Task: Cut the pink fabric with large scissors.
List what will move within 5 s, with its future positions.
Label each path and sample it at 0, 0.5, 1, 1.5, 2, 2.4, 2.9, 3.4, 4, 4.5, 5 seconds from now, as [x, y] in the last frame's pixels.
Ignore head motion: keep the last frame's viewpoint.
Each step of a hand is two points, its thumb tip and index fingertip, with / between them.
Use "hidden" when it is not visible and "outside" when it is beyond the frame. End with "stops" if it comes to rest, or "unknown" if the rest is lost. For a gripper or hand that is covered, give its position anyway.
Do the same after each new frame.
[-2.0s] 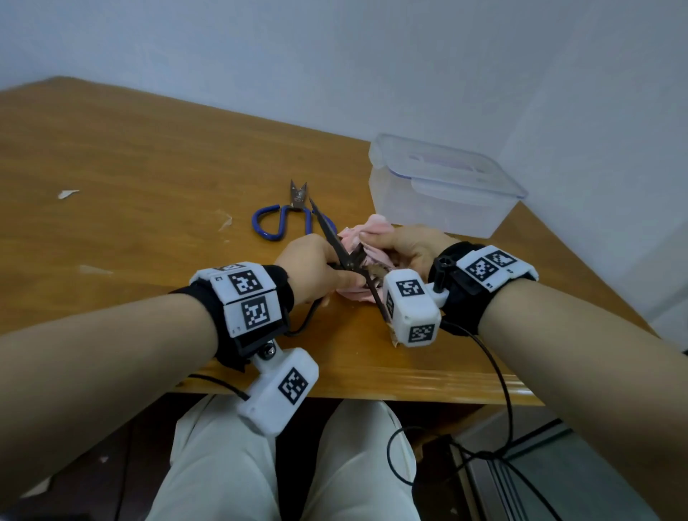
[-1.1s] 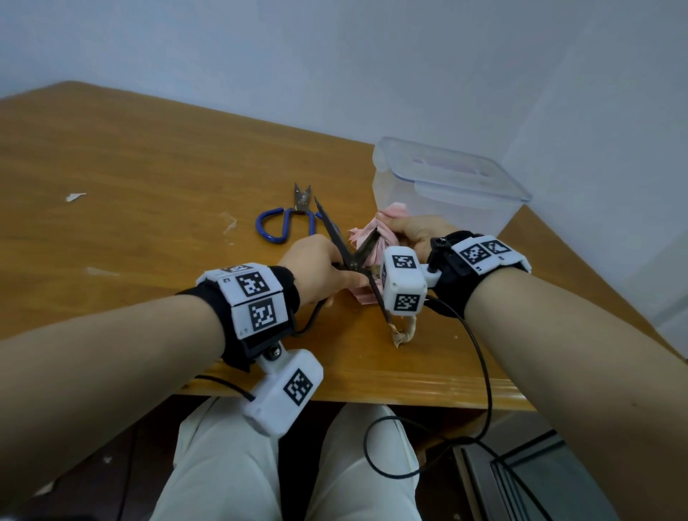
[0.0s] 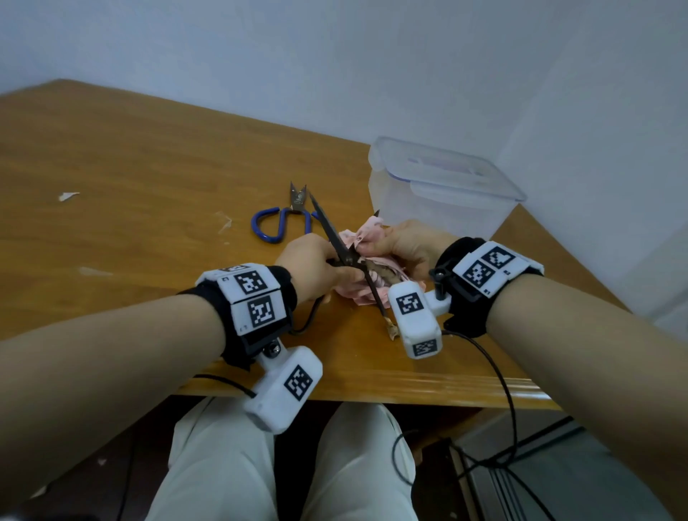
large black scissors: [349, 261] [339, 268] [340, 273] [343, 272] [347, 275] [352, 274] [345, 269] [363, 256] [357, 245] [373, 232] [370, 234]
pink fabric: [370, 261] [389, 280] [394, 297] [395, 299] [405, 306] [402, 299] [392, 286] [403, 242] [409, 251] [406, 277] [399, 252]
left hand: [362, 269]/[345, 281] [354, 272]/[336, 288] [359, 276]/[332, 292] [362, 274]/[334, 293] [364, 282]/[346, 292] [369, 279]/[350, 292] [361, 276]/[342, 282] [378, 267]/[352, 280] [357, 239]/[340, 255] [369, 234]/[362, 254] [374, 223]/[363, 251]
right hand: [362, 257]/[361, 255] [347, 257]/[351, 258] [357, 266]/[357, 272] [351, 269]/[349, 262] [362, 274]/[359, 269] [372, 262]/[383, 270] [353, 257]/[347, 237] [424, 183]/[411, 177] [431, 192]/[422, 188] [381, 247]/[378, 247] [370, 185]/[385, 182]

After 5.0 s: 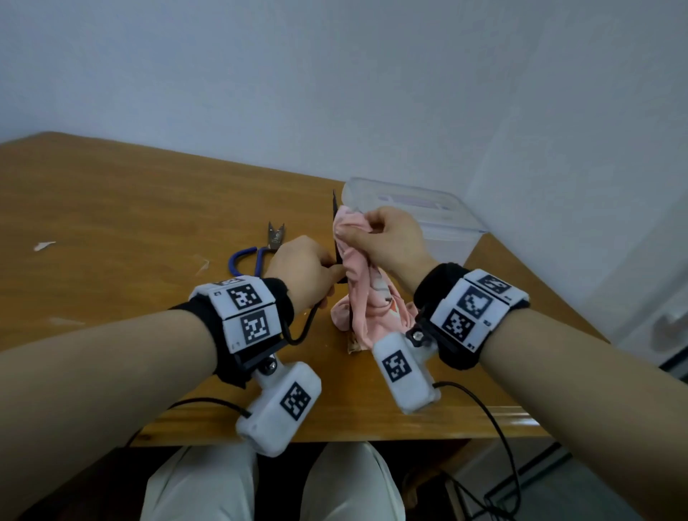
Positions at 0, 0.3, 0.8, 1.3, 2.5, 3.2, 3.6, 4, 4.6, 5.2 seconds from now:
large black scissors: [340, 272] [342, 267] [357, 263] [356, 274] [341, 289] [342, 297] [342, 298] [340, 300] [343, 300] [348, 301]
pink fabric: [368, 288] [367, 288] [368, 292] [372, 297] [356, 298] [378, 301] [370, 311] [367, 321] [375, 316] [380, 316]
left hand: [343, 262]/[334, 289] [343, 259]/[339, 283] [362, 265]/[320, 231] [357, 267]/[344, 283] [345, 280]/[326, 302] [348, 299]/[326, 315] [352, 301]/[321, 310] [350, 307]/[316, 316] [357, 305]/[325, 312] [358, 309]/[325, 316]
right hand: [336, 226]/[351, 223] [343, 226]/[355, 192] [367, 237]/[372, 230] [383, 233]/[372, 235] [348, 265]/[345, 257] [357, 260]/[362, 257] [342, 259]/[348, 272] [338, 274]/[341, 275] [344, 262]/[344, 266] [365, 275]/[371, 288]

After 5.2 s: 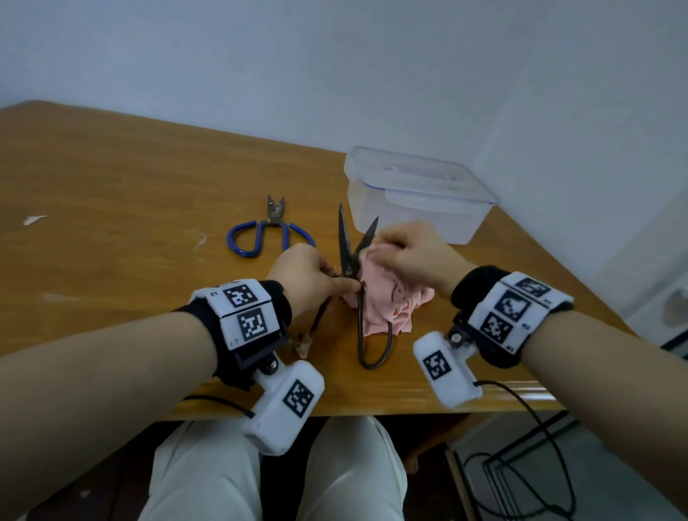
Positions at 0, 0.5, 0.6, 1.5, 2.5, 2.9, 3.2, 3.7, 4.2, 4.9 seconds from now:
pink fabric: [385, 291] [379, 301] [382, 297] [378, 306] [382, 303] [385, 297] [384, 283] [378, 305] [384, 302] [385, 300]
right hand: [369, 248]/[376, 262] [340, 260]/[342, 254] [359, 249]/[349, 249] [344, 262]/[346, 259] [356, 259]/[344, 254] [389, 268]/[374, 260] [383, 232]/[370, 225] [352, 271]/[343, 262] [391, 280]/[376, 271] [397, 295]/[384, 284]

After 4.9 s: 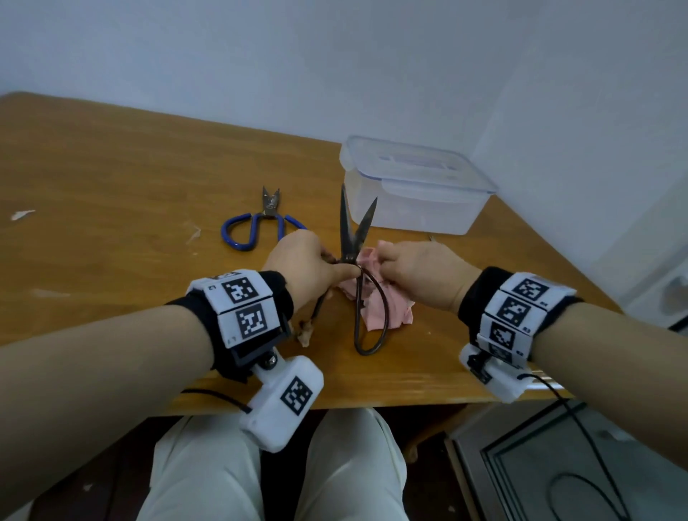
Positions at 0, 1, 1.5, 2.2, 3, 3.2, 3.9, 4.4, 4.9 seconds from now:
large black scissors: [349, 263] [345, 267] [346, 264] [337, 266] stops
pink fabric: [383, 292] [378, 294] [375, 281] [367, 278] [360, 265] [358, 264] [359, 262] [360, 254] [357, 254]
left hand: [362, 267]/[330, 285] [355, 268]/[324, 285] [361, 267]/[335, 286] [352, 270]/[314, 288] [350, 273]/[315, 290] stops
right hand: [396, 287]/[382, 276] [353, 254]/[354, 253] [361, 261]/[347, 249] [340, 257]/[335, 247] [342, 247]/[344, 244] [341, 248]/[340, 247] [338, 243]/[342, 242] [340, 234]/[347, 236] [343, 234]/[343, 229]

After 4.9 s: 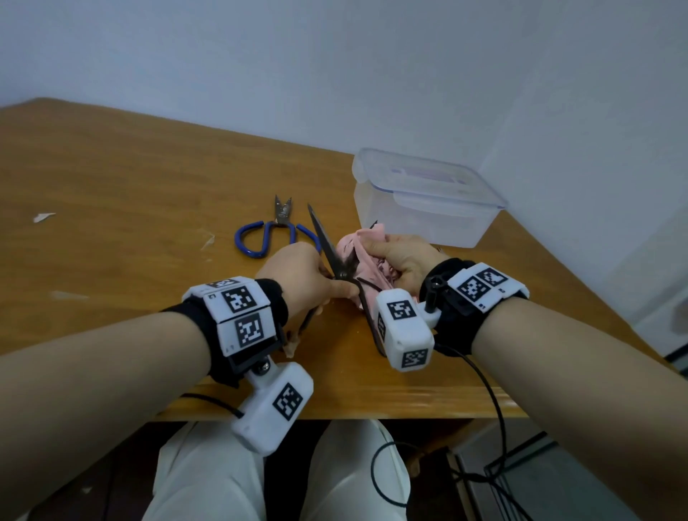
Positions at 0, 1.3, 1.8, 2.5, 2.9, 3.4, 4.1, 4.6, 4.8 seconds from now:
pink fabric: [368, 265] [369, 255] [368, 256] [362, 256] [369, 256] [369, 274] [359, 263] [358, 256] [375, 251]
right hand: [355, 245]/[354, 240] [352, 236]/[357, 239] [351, 238]/[357, 242] [343, 235]/[352, 244] [358, 221]/[364, 233] [377, 245]/[347, 258] [354, 246]/[348, 243] [352, 243]/[353, 241] [379, 223]/[374, 220]

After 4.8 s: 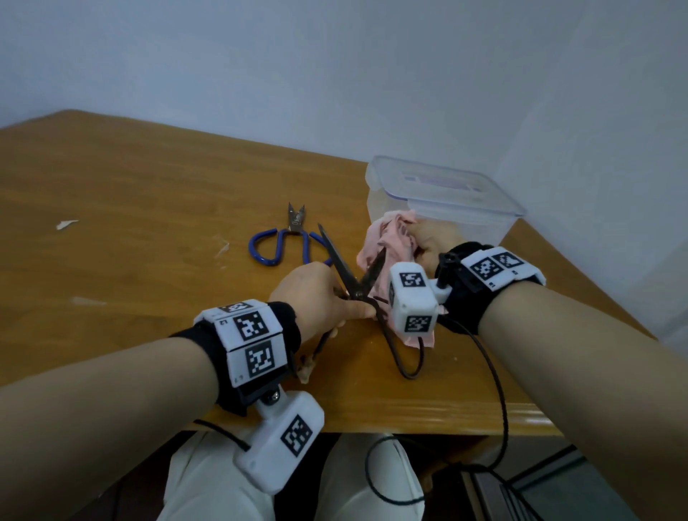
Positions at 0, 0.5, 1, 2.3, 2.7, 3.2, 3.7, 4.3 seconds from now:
large black scissors: [358, 295] [358, 290] [355, 287] [357, 291] [358, 289] [355, 282] [346, 280] [353, 286]
pink fabric: [389, 259] [380, 284] [381, 271] [396, 289] [394, 288] [398, 305] [392, 289] [381, 270]
left hand: [375, 302]/[339, 318] [374, 294]/[343, 313] [371, 293]/[336, 312] [374, 302]/[331, 304] [372, 298]/[333, 307] [366, 291]/[328, 294] [362, 288]/[318, 293] [365, 292]/[329, 308]
right hand: [393, 231]/[389, 227] [372, 282]/[363, 281] [390, 256]/[387, 246] [381, 245]/[384, 262] [378, 248]/[379, 263] [373, 278]/[368, 287] [389, 258]/[392, 268] [372, 243]/[366, 250]

